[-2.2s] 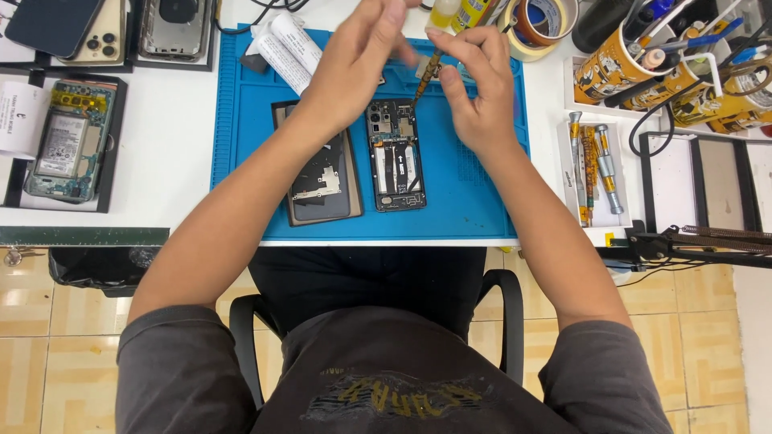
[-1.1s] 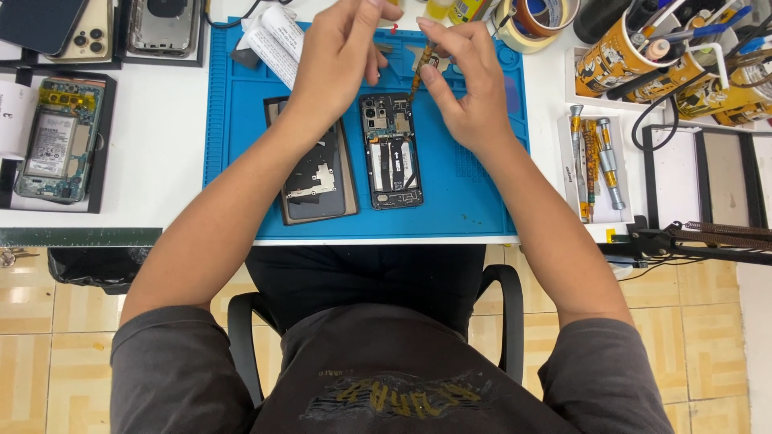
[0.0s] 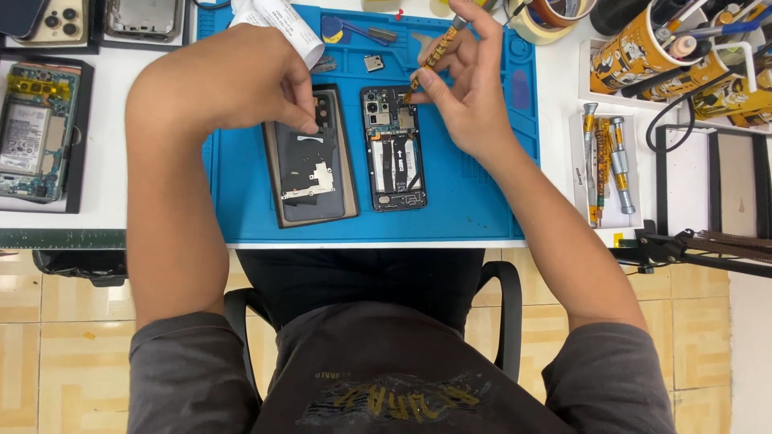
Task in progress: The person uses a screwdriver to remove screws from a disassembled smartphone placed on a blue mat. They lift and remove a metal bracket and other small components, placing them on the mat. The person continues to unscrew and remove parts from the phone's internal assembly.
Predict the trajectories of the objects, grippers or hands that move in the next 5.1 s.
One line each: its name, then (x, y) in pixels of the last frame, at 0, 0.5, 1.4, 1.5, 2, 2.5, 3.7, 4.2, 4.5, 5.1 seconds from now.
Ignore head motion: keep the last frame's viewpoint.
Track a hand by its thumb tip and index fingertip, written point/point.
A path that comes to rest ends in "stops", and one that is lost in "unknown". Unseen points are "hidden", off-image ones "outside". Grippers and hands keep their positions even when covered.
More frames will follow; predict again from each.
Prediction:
orange patterned precision screwdriver: (440, 48) (428, 56) (418, 47) (418, 48) (407, 56) (407, 61) (400, 72) (401, 73) (399, 76) (402, 69)
left hand: (315, 126)/(306, 125) (316, 136)/(309, 135) (321, 73)/(324, 81) (321, 73)/(324, 83) (348, 59)/(347, 49) (403, 88)/outside (406, 102)/(384, 78) (423, 99)/(421, 64) (382, 100)/(398, 80) (357, 61)/outside
right hand: (421, 72)/(457, 9) (411, 78)/(438, 21) (402, 69)/(429, 14) (401, 70)/(430, 14) (393, 74)/(406, 23) (423, 54)/(403, 24) (415, 64)/(393, 39) (416, 62)/(398, 32) (412, 62)/(398, 32) (408, 61)/(402, 23)

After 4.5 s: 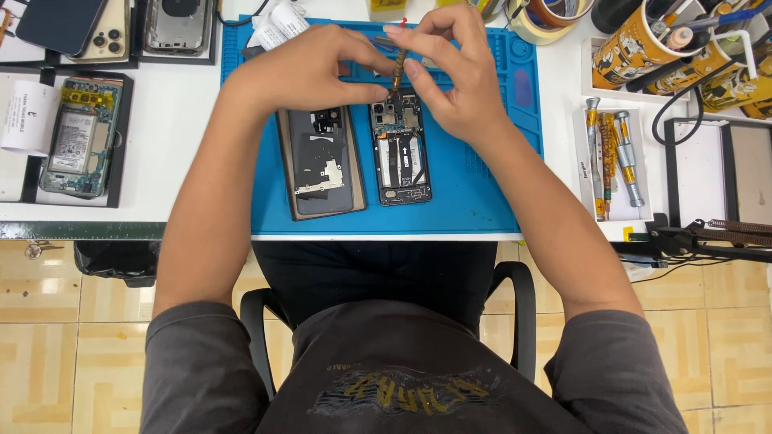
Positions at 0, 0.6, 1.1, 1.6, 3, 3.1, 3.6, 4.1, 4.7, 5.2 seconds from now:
orange patterned precision screwdriver: (398, 71) (401, 65) (399, 62) (402, 55) (396, 43) (394, 48) (384, 54) (375, 59) (382, 53) (374, 61)
left hand: (384, 95)/(400, 78) (362, 61)/outside (365, 61)/outside (352, 48)/outside (343, 100)/(345, 72) (347, 83)/(352, 49) (390, 58)/(397, 36) (397, 73)/(371, 58) (386, 75)/(411, 38) (400, 79)/(384, 72)
right hand: (410, 58)/(395, 31) (407, 58)/(399, 23) (399, 64)/(394, 25) (388, 82)/(395, 18) (381, 67)/(403, 5) (378, 71)/(398, 11) (395, 61)/(381, 18) (385, 72)/(368, 36) (393, 64)/(377, 26) (389, 71)/(372, 36)

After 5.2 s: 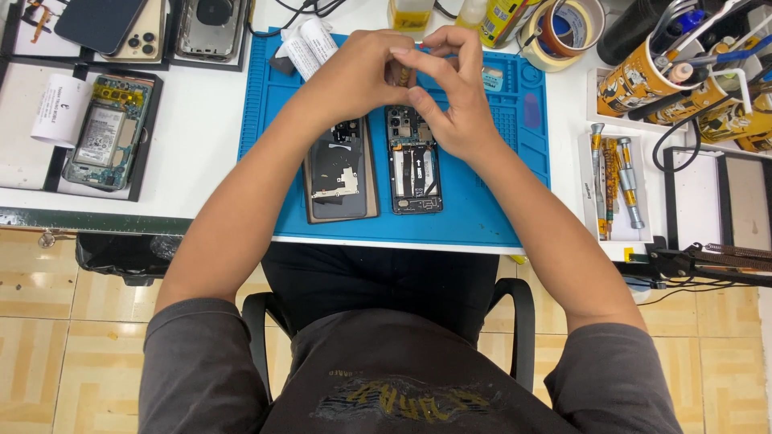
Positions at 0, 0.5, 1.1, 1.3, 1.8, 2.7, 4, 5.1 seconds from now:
orange patterned precision screwdriver: (401, 75) (412, 70) (409, 74) (405, 74) (429, 53) (478, 59) (449, 104) (456, 101)
left hand: (420, 93)/(406, 86) (375, 81)/(400, 62) (373, 73)/(388, 67) (377, 84)/(386, 74) (374, 95)/(381, 89) (354, 135)/(349, 135) (418, 126)/(416, 100) (402, 104)/(424, 97)
right hand: (414, 85)/(401, 52) (412, 77)/(416, 32) (396, 90)/(405, 43) (395, 93)/(403, 43) (413, 71)/(441, 20) (469, 68)/(460, 75) (438, 119)/(437, 99) (441, 112)/(442, 95)

